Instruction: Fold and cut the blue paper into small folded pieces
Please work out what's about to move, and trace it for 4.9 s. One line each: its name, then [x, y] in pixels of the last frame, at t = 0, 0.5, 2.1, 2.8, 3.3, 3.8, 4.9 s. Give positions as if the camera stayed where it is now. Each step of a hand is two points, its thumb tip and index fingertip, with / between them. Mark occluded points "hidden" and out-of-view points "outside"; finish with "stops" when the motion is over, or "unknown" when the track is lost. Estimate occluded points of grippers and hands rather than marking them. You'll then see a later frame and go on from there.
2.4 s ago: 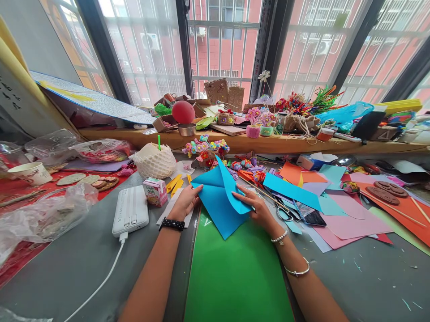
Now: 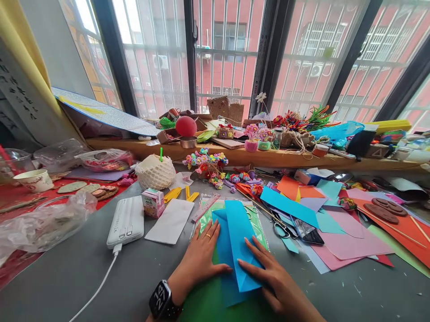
left hand: [231, 270]/[221, 226] [225, 279]/[221, 224] unknown
right hand: [266, 284]/[239, 261] [251, 286]/[228, 270] unknown

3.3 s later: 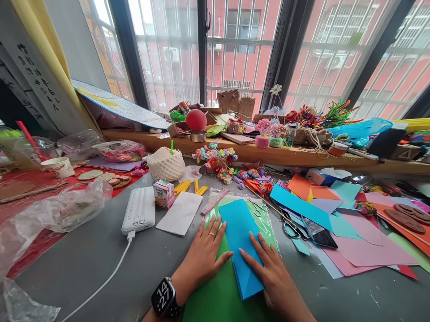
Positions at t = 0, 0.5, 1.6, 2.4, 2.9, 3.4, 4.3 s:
right hand: [264, 270]/[241, 251] [256, 290]/[242, 250] [247, 250]/[239, 224] [247, 260]/[237, 223] unknown

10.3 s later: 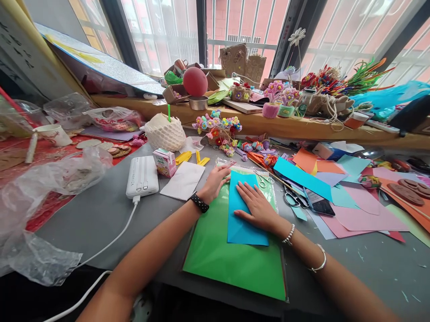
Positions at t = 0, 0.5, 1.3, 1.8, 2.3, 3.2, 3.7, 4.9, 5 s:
left hand: [233, 170]/[232, 168] [238, 177]/[234, 175] [237, 169]/[233, 167] [236, 169]/[231, 168] [237, 170]/[231, 168] [235, 169]/[233, 169] [236, 171]/[233, 172] [234, 181]/[229, 183] [234, 182]/[228, 183]

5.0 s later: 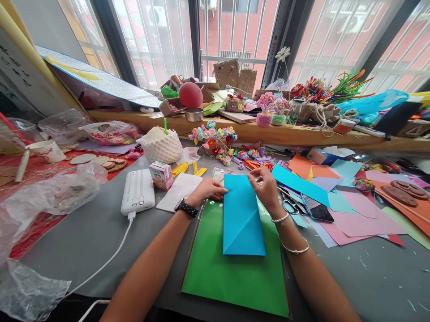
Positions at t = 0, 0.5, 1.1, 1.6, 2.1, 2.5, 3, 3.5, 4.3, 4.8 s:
blue square paper sheet: [242, 213] [241, 213] [242, 200] [243, 199] [245, 195] [240, 184] [241, 183] [241, 183] [246, 175] [245, 175]
left hand: [232, 192]/[226, 193] [230, 196]/[226, 197] [231, 183]/[225, 184] [230, 180]/[226, 182] [236, 194]/[229, 196] [232, 184]/[226, 188] [234, 187]/[226, 190] [234, 189]/[226, 192] [240, 202]/[230, 204] [241, 206]/[227, 203]
right hand: [246, 177]/[249, 176] [229, 203]/[231, 207] [247, 185]/[252, 177] [243, 192]/[241, 192] [246, 189]/[246, 190] [246, 192]/[244, 192] [246, 191]/[245, 190] [246, 191]/[245, 191] [249, 188]/[248, 188] [248, 188]/[248, 187]

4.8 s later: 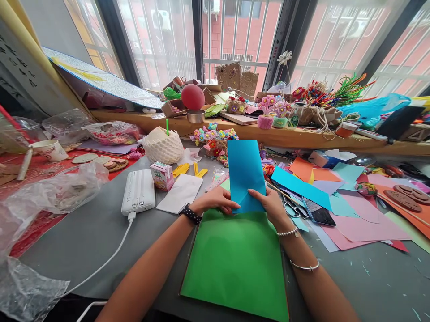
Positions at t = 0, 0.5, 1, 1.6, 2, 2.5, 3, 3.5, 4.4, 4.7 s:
blue square paper sheet: [246, 177] [246, 177] [246, 178] [246, 178] [244, 180] [243, 192] [241, 201] stops
left hand: [242, 209]/[228, 205] [242, 210]/[228, 206] [241, 211]/[230, 208] [241, 210]/[228, 206] [236, 188]/[230, 189] [235, 195]/[229, 197] [235, 205]/[226, 203] [235, 205]/[227, 204] [226, 222]/[221, 202] [227, 223]/[222, 205]
right hand: [249, 191]/[249, 189] [249, 191]/[248, 189] [248, 191]/[249, 190] [248, 192]/[248, 190] [247, 192]/[246, 191] [257, 184]/[260, 177] [237, 219]/[234, 198] [235, 229]/[232, 203] unknown

